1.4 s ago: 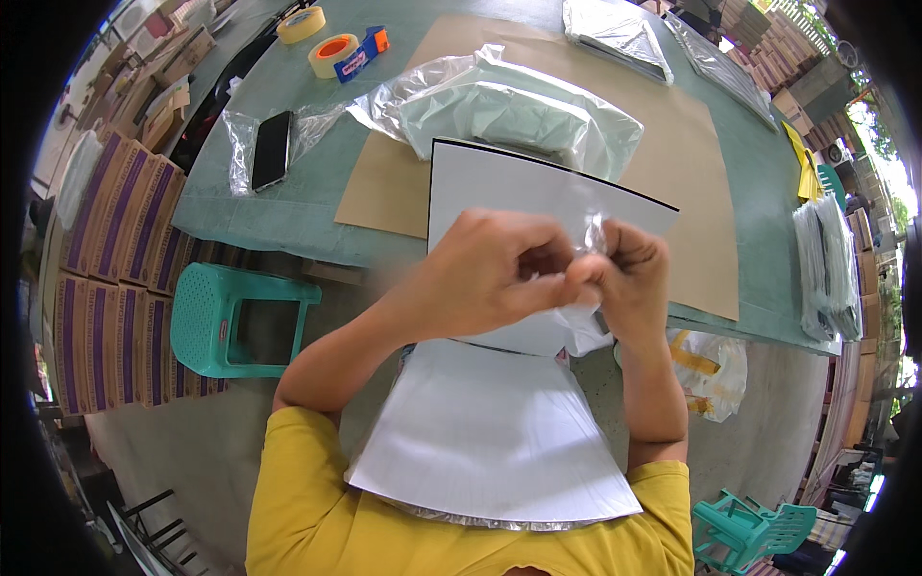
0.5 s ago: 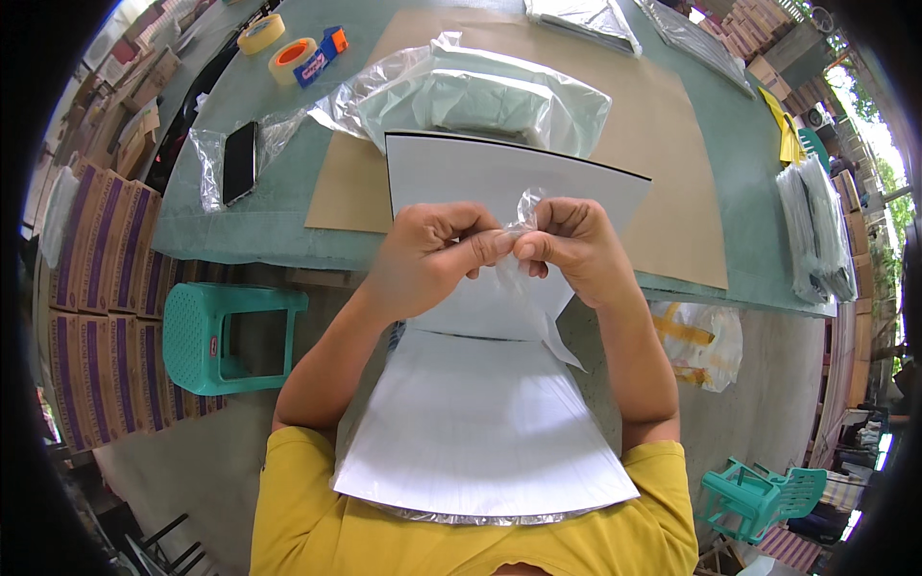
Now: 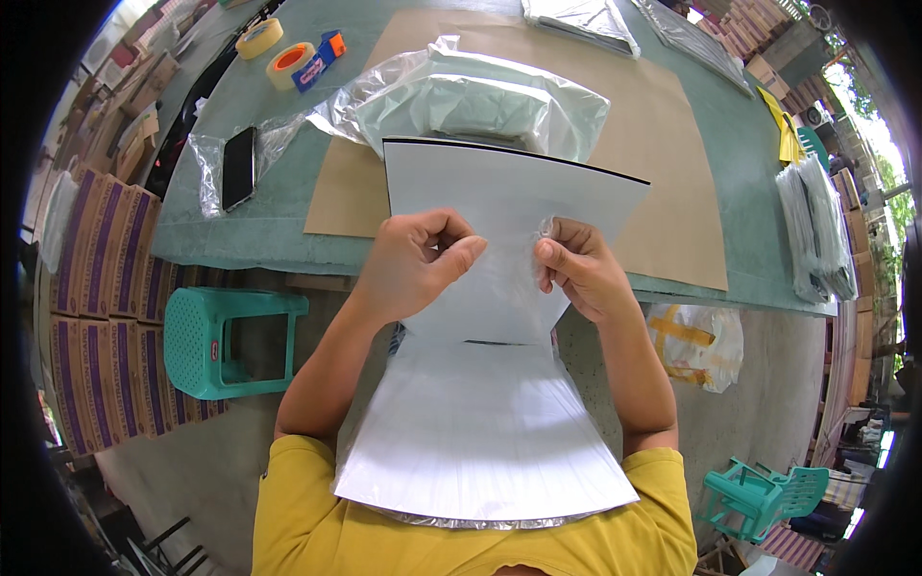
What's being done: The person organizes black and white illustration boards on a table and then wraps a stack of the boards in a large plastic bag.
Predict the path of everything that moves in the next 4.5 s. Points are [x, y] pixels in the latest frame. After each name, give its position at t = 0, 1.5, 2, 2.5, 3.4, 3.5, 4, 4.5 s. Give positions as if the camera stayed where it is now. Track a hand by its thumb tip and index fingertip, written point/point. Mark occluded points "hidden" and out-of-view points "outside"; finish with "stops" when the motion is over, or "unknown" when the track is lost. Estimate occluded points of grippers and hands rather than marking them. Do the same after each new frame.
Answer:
black and white illustration board: [498, 230] [498, 230] [498, 230] [498, 230] [490, 275] [489, 281] [487, 422] [481, 429]
stack of plastic-wrapped boards: [483, 439] [483, 439] [483, 439] [483, 439] [483, 439] [483, 439] [483, 439] [489, 359]
clear plastic bag: [511, 281] [454, 356] [553, 308] [533, 282] [513, 225] [508, 237] [487, 429] [487, 443]
left hand: [482, 248]/[473, 256] [434, 273]/[448, 289] [452, 387]/[432, 367] [435, 315]/[423, 290] [359, 215]/[384, 182] [356, 226]/[376, 205] [384, 341]/[387, 338] [395, 326]/[390, 317]
right hand: [541, 239]/[544, 260] [494, 414]/[466, 409] [608, 321]/[601, 295] [624, 331]/[618, 318] [670, 251]/[667, 224] [663, 265]/[664, 239] [565, 356]/[558, 350] [571, 325]/[567, 326]

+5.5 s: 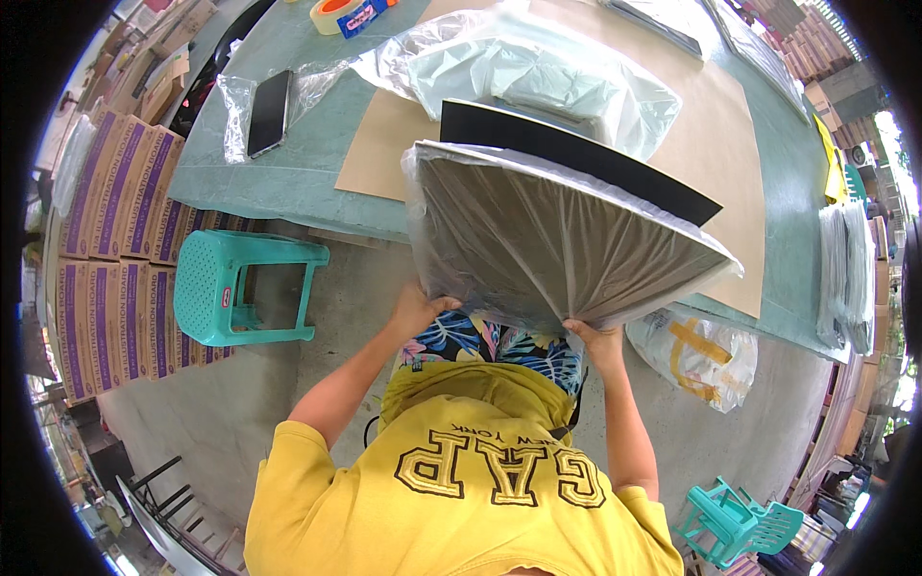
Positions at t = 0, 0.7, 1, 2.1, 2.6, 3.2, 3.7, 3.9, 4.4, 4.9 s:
black and white illustration board: [540, 230] [489, 397] [482, 381] [485, 381] [518, 439] stops
clear plastic bag: [540, 235] [488, 405] [481, 388] [484, 386] [517, 450] stops
clear plastic bag: hidden hidden hidden outside [527, 306] [549, 249] [536, 266] [534, 266] [532, 264] [556, 276]
left hand: [453, 303]/[444, 286] [352, 193]/[352, 182] [626, 120]/[626, 106] [462, 43]/outside [586, 231]/[554, 223] [519, 184]/[488, 145] [560, 289]/[552, 254] [563, 300]/[561, 262] [550, 276]/[557, 245] [502, 251]/[515, 237]
right hand: [569, 323]/[575, 306] [546, 344]/[543, 338] [545, 340]/[547, 333] [545, 345]/[543, 336] [647, 335]/[582, 233] [604, 282]/[600, 282] [603, 286]/[587, 294] [590, 287]/[581, 286] [574, 290]/[574, 277] [649, 281]/[626, 273]

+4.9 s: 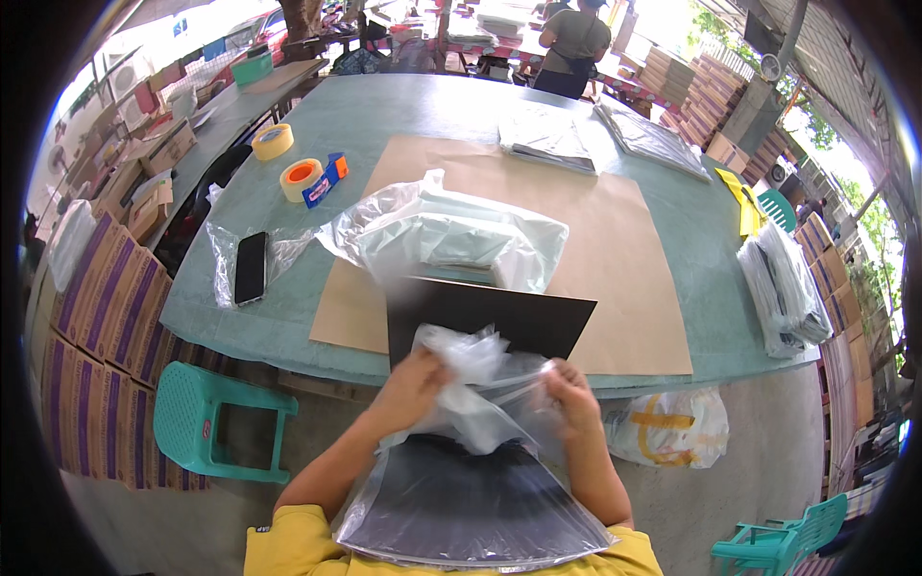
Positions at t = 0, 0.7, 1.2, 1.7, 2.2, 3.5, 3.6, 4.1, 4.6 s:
clear plastic bag: [483, 389] [518, 411] [510, 421] [501, 423] [497, 418] [509, 413] [479, 437] [497, 434] [506, 395]
clear plastic bag: hidden [311, 371] [393, 363] [381, 365] [374, 368] [374, 397] [368, 393] [358, 377] [347, 374]
left hand: [440, 378]/[449, 367] [363, 376]/[368, 371] [515, 409]/[497, 395] [500, 408]/[486, 402] [487, 395]/[482, 397] [474, 395]/[475, 404] [472, 403]/[478, 406] [419, 458]/[408, 446] [403, 423]/[398, 409]
right hand: [554, 374]/[536, 374] [541, 366]/[534, 371] [503, 377]/[496, 399] [505, 384]/[499, 401] [510, 382]/[505, 399] [532, 438]/[511, 435] [498, 513]/[478, 495] [568, 444]/[571, 424] [574, 429]/[566, 406]

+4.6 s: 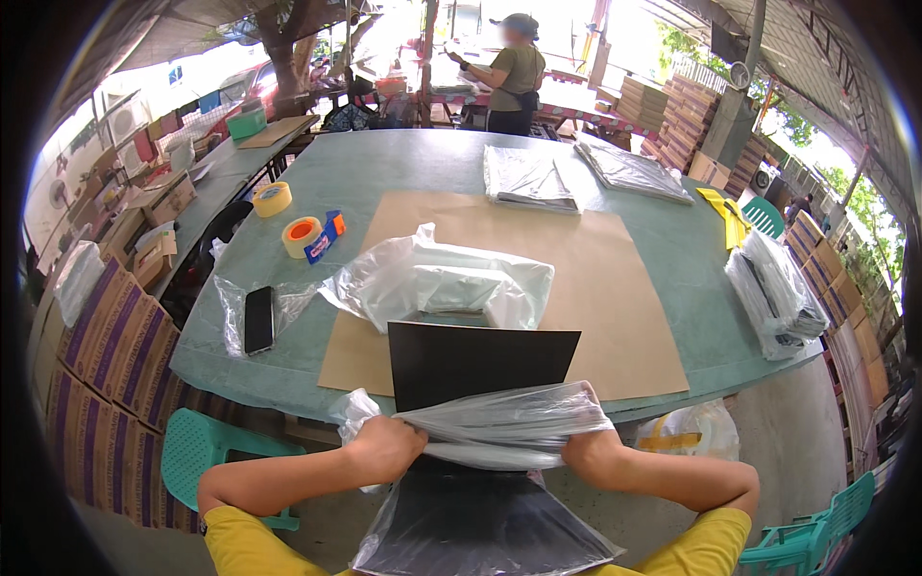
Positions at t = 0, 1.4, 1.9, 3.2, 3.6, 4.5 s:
black and white illustration board: [480, 374] [461, 412] [476, 482] [481, 537] [493, 524] [493, 524]
clear plastic bag: [504, 425] [475, 371] [480, 472] [480, 541] [492, 529] [492, 529]
clear plastic bag: [356, 415] [365, 451] [342, 486] [369, 467] [485, 417] [494, 406]
left hand: [410, 457]/[405, 445] [368, 373]/[383, 327] [360, 471]/[367, 446] [445, 503]/[451, 495] [499, 436]/[491, 380] [445, 389]/[442, 363]
right hand: [573, 452]/[564, 432] [611, 374]/[587, 337] [617, 463]/[609, 447] [482, 508]/[471, 498] [473, 432]/[467, 418] [522, 449]/[527, 440]

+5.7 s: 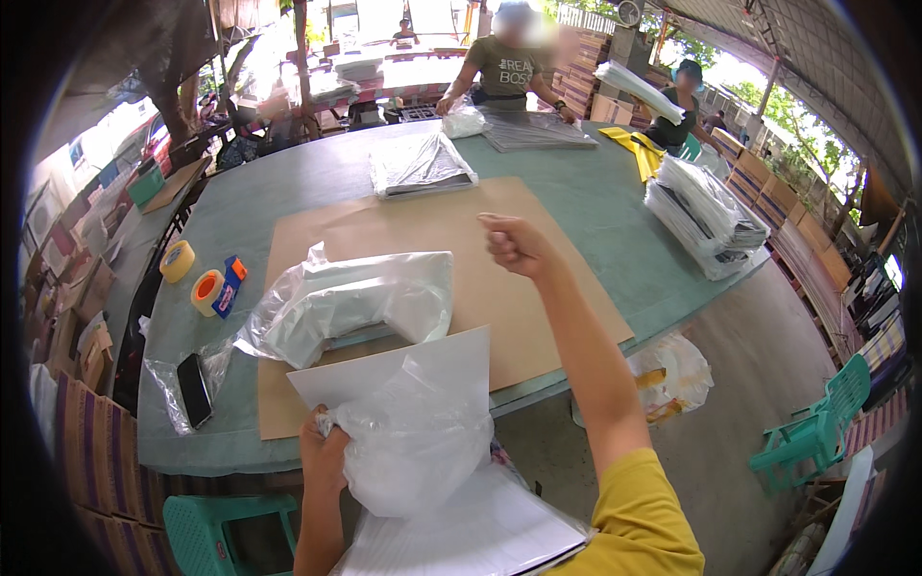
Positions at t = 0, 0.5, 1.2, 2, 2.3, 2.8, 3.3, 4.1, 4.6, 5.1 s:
black and white illustration board: [411, 392] [411, 392] [411, 392] [411, 392] [411, 392] [411, 392] [411, 392] [411, 392] [411, 392] [403, 421]
clear plastic bag: [411, 439] [408, 432] [415, 430] [404, 463] [409, 474] [404, 435] [425, 429] [423, 457] [412, 461] [384, 372]
clear plastic bag: hidden hidden hidden hidden hidden [300, 477] [291, 472] [304, 527] [280, 491] [293, 456]
left hand: [348, 427]/[341, 422] [346, 434]/[346, 421] [338, 436]/[334, 431] [373, 457]/[372, 457] [407, 442]/[403, 442] [276, 416]/[267, 410] [395, 458]/[396, 457] [344, 506]/[338, 500] [351, 519]/[339, 521] [270, 397]/[277, 376]
right hand: [484, 222]/[473, 217] [460, 349]/[453, 340] [466, 413]/[468, 413] [423, 429]/[420, 428] [406, 413]/[413, 431] [469, 412]/[478, 427] [437, 446]/[423, 443] [525, 461]/[525, 453] [497, 421]/[478, 420] [514, 341]/[489, 322]

